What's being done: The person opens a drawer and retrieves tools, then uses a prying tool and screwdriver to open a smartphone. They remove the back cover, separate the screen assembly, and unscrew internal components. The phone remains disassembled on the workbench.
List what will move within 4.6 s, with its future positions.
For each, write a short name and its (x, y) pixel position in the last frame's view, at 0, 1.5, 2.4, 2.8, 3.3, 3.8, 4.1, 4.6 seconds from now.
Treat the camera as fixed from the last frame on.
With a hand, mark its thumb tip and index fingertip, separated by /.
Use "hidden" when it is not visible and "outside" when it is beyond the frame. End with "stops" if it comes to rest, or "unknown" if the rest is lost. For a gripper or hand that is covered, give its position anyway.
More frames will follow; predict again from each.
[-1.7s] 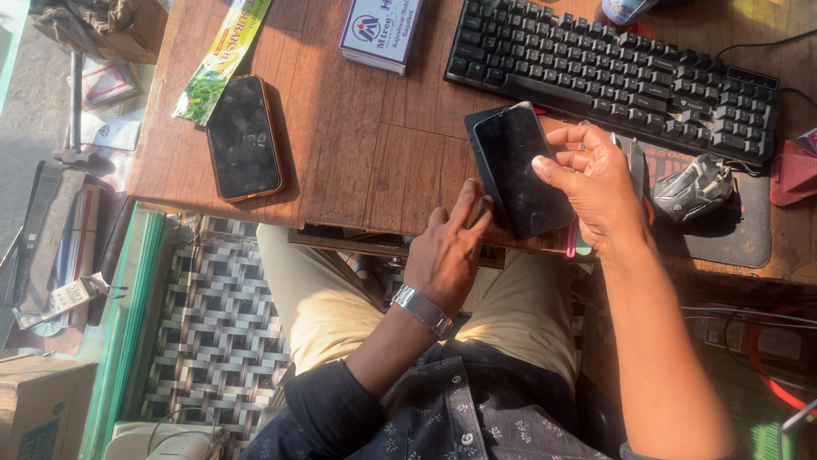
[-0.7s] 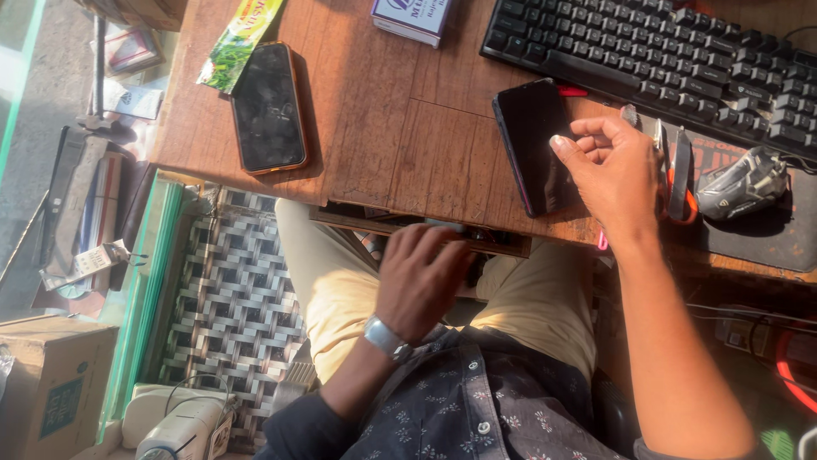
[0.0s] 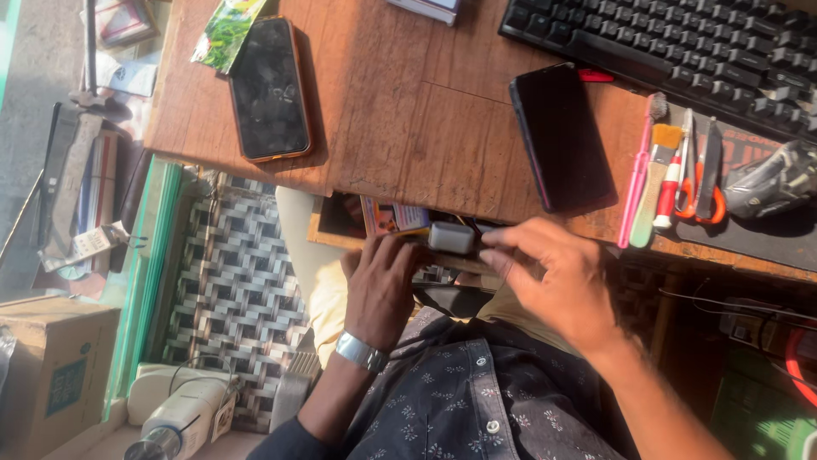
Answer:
black smartphone with maroon back: (562, 137) (562, 137) (562, 137) (562, 137) (562, 137) (562, 137) (513, 143) (481, 160)
wooden desk drawer: (428, 236) (429, 265) (420, 268) (426, 267) (443, 216) (451, 217) stops
small SIM ejector pin: hidden hidden (572, 218) (614, 177) (611, 154) (560, 141) (541, 157) (515, 173)
left hand: (413, 267)/(416, 250) (369, 246)/(341, 201) (415, 356)/(421, 290) (384, 326)/(412, 272) (479, 239)/(458, 177) (516, 212)/(491, 187) (507, 203)/(479, 192) (487, 210)/(460, 217)
right hand: (491, 256)/(489, 237) (408, 292)/(396, 291) (590, 214)/(603, 205) (630, 173)/(648, 149) (617, 152)/(621, 138) (563, 144)/(567, 136) (541, 159)/(548, 150) (520, 181)/(528, 170)

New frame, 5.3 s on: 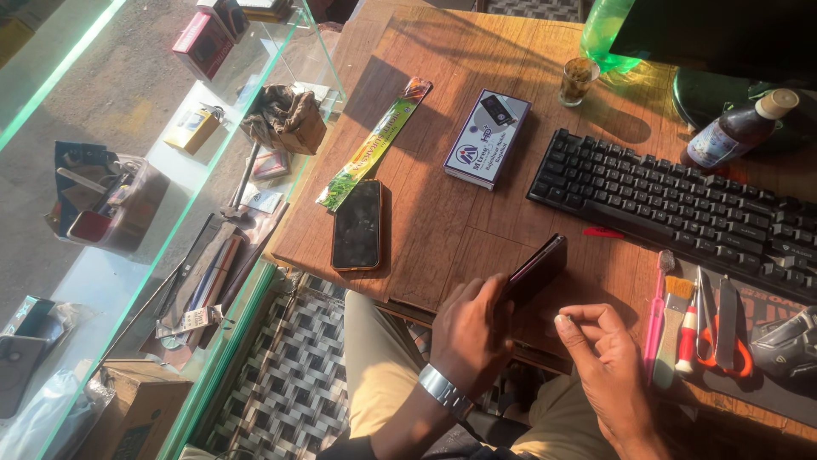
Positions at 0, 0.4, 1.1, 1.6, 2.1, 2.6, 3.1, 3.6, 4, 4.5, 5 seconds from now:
black smartphone with maroon back: (534, 272) (543, 283) (556, 291) (555, 292) (554, 292) (549, 293) (550, 292) (507, 273) (540, 293) (583, 306) (584, 305)
small SIM ejector pin: (557, 317) (572, 314) (604, 284) (603, 282) (604, 282) (595, 284) (595, 283) (612, 294) (616, 288) (621, 280) (621, 280)
left hand: (507, 308)/(506, 277) (506, 304)/(516, 280) (507, 311)/(523, 290) (510, 313)/(523, 291) (509, 311)/(524, 292) (510, 312)/(523, 291) (509, 309)/(521, 290) (485, 295)/(481, 277) (522, 316)/(524, 297) (570, 363)/(585, 311) (546, 285)/(546, 254)
right hand: (562, 322)/(560, 315) (578, 318)/(579, 308) (614, 291)/(626, 276) (609, 289)/(616, 275) (610, 287)/(619, 279) (599, 291)/(604, 281) (599, 286)/(605, 275) (619, 298)/(620, 283) (587, 306)/(606, 275) (559, 349)/(598, 277) (557, 360)/(616, 284)

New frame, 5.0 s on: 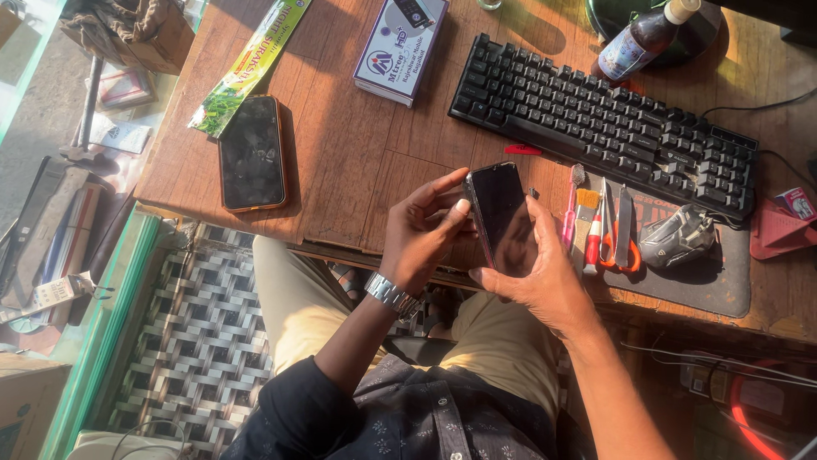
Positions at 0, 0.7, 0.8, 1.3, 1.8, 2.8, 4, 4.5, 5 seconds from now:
black SIM card tray: hidden hidden hidden hidden hidden (372, 161) (340, 154) stops
left hand: (466, 204)/(464, 172) (456, 198)/(463, 192) (455, 194)/(460, 192) (449, 190)/(450, 195) (452, 190)/(452, 195) (363, 160)/(363, 165) (475, 207)/(480, 184) (485, 217)/(478, 172) (484, 210)/(473, 152)
right hand: (478, 276)/(528, 198) (477, 265)/(529, 191) (476, 264)/(533, 190) (472, 264)/(531, 185) (473, 259)/(526, 185) (472, 259)/(526, 187) (479, 262)/(491, 193) (495, 257)/(488, 203) (482, 260)/(487, 199)

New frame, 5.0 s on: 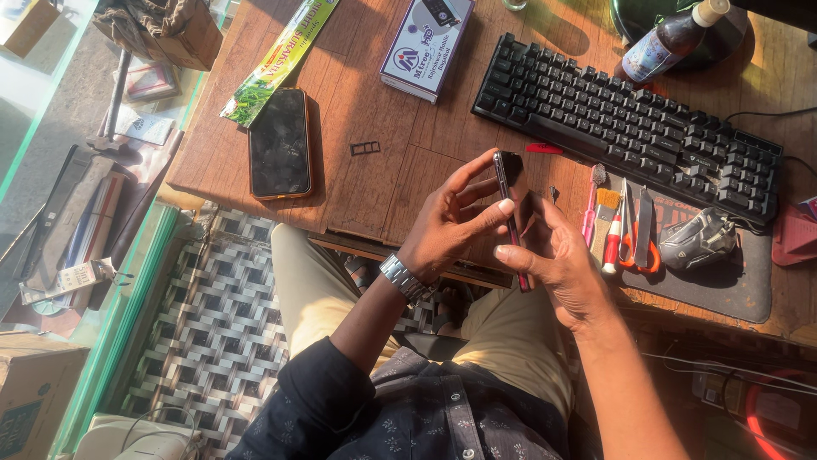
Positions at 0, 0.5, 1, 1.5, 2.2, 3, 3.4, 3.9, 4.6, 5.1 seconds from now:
black smartphone with maroon back: (516, 217) (512, 217) (511, 217) (511, 217) (511, 218) (524, 211) (522, 211) (495, 209) (482, 196) (482, 197)
left hand: (505, 207)/(495, 151) (480, 192)/(479, 152) (473, 184)/(478, 157) (474, 184)/(481, 159) (478, 196)/(480, 161) (496, 260)/(496, 182) (498, 280)/(493, 183) (487, 214)/(441, 167) (510, 180)/(435, 149) (510, 183)/(436, 154)
right hand: (502, 256)/(506, 197) (489, 260)/(529, 190) (484, 261)/(526, 189) (482, 264)/(532, 195) (486, 260)/(531, 192) (532, 212)/(537, 183) (532, 211)/(546, 192) (507, 209)/(509, 175) (511, 264)/(521, 203) (524, 258)/(532, 216)

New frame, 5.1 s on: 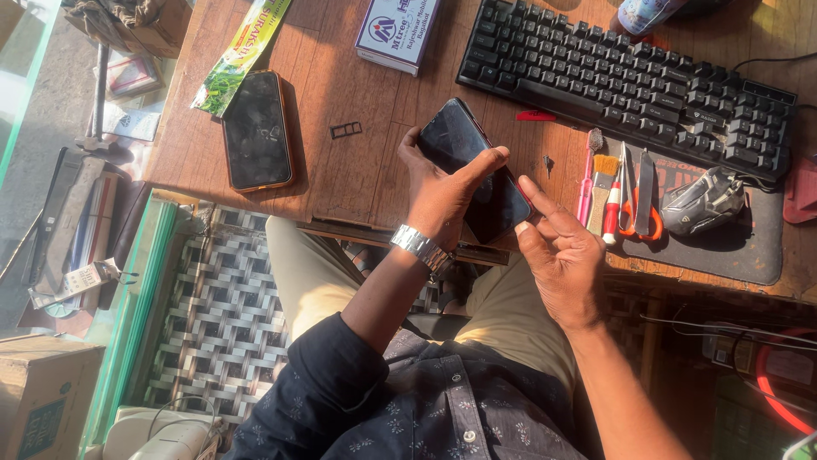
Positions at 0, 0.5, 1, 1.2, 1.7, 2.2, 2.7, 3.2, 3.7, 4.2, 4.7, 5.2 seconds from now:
black smartphone with maroon back: (474, 170) (471, 174) (473, 176) (472, 177) (474, 189) (488, 192) (498, 194) (504, 200) (508, 195) (503, 204) (501, 218) (511, 222)
left hand: (501, 153)/(424, 128) (499, 161)/(424, 130) (504, 169)/(428, 125) (506, 178)/(432, 121) (489, 201)/(447, 115) (513, 231)/(461, 117) (513, 240)/(475, 117) (510, 250)/(489, 127) (500, 258)/(511, 125) (491, 272)/(519, 145) (482, 271)/(522, 164) (476, 275)/(534, 164)
right hand: (519, 231)/(526, 187) (520, 235)/(527, 200) (527, 236)/(526, 210) (524, 240)/(524, 215) (513, 240)/(511, 212) (520, 194)/(518, 182) (529, 182)/(534, 140) (552, 176)/(548, 156) (563, 188)/(563, 177) (554, 203)/(548, 199) (544, 210)/(543, 208) (547, 195)/(537, 186)

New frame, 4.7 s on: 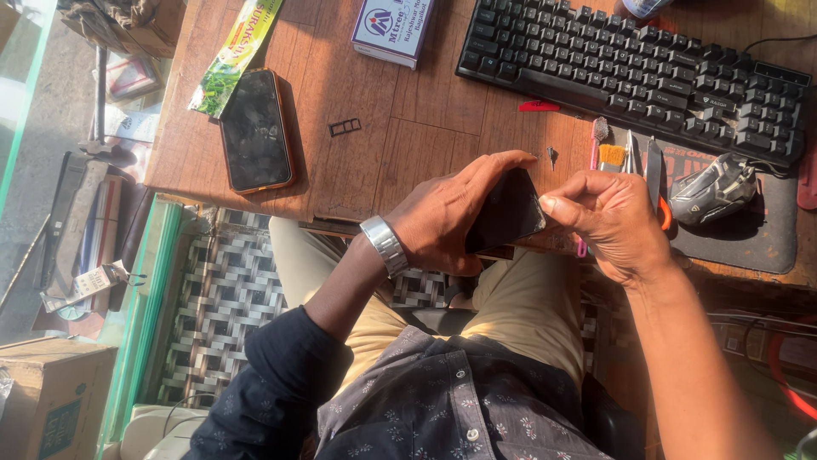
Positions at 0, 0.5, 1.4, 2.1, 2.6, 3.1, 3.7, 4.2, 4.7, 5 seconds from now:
black smartphone with maroon back: (506, 211) (516, 215) (451, 150) (459, 154) (461, 155) (484, 165) (499, 163) stops
left hand: (487, 265)/(525, 155) (481, 269)/(538, 155) (485, 166)/(404, 78) (493, 203)/(404, 90) (490, 193)/(414, 81) (504, 211)/(473, 82) (509, 223)/(495, 95) (511, 219)/(499, 98) (511, 219)/(508, 103) (502, 221)/(519, 111)
right hand: (550, 201)/(548, 199) (552, 186)/(542, 177) (509, 229)/(503, 196) (506, 228)/(503, 189) (507, 230)/(506, 192) (526, 154)/(515, 119) (529, 147)/(526, 107) (529, 149)/(528, 109) (533, 148)/(533, 117) (546, 148)/(543, 129)

